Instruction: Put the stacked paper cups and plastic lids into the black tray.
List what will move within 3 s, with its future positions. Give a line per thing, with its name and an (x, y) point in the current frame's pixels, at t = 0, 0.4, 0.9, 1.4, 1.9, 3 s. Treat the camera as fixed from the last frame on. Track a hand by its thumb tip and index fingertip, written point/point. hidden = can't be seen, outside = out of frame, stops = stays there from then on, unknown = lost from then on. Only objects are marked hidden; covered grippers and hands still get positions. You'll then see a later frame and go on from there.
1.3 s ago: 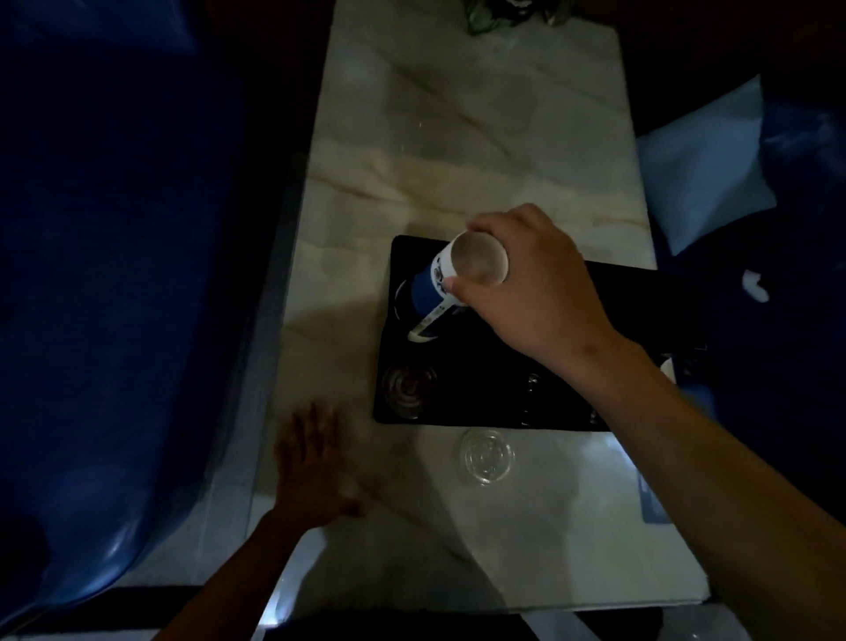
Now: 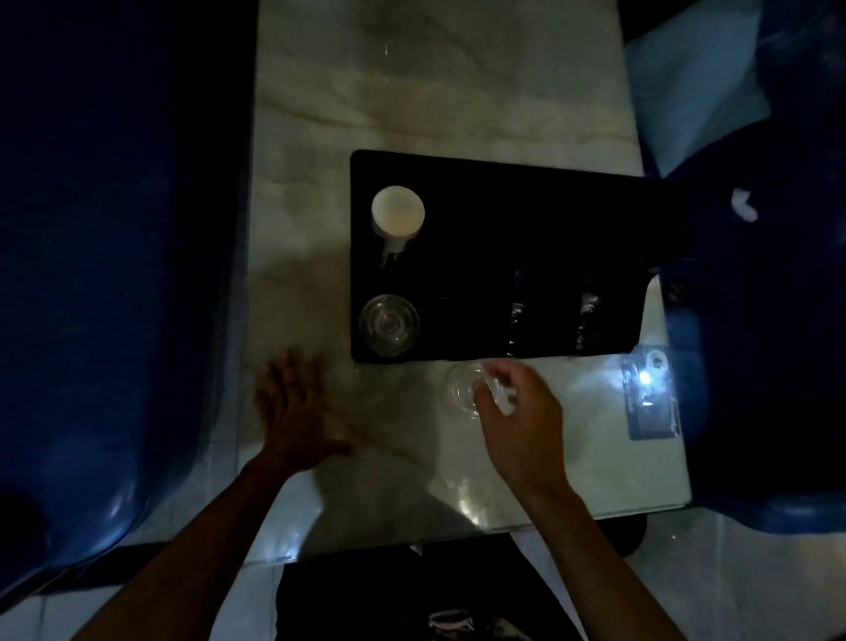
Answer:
clear plastic lid: (472, 389) (472, 391) (469, 386) (424, 354) (378, 324) hidden
right hand: (478, 381)/(485, 360) (452, 408)/(480, 376) (447, 404)/(478, 372) (416, 393)/(437, 319) (369, 355)/(374, 291) (390, 363)/(379, 319)

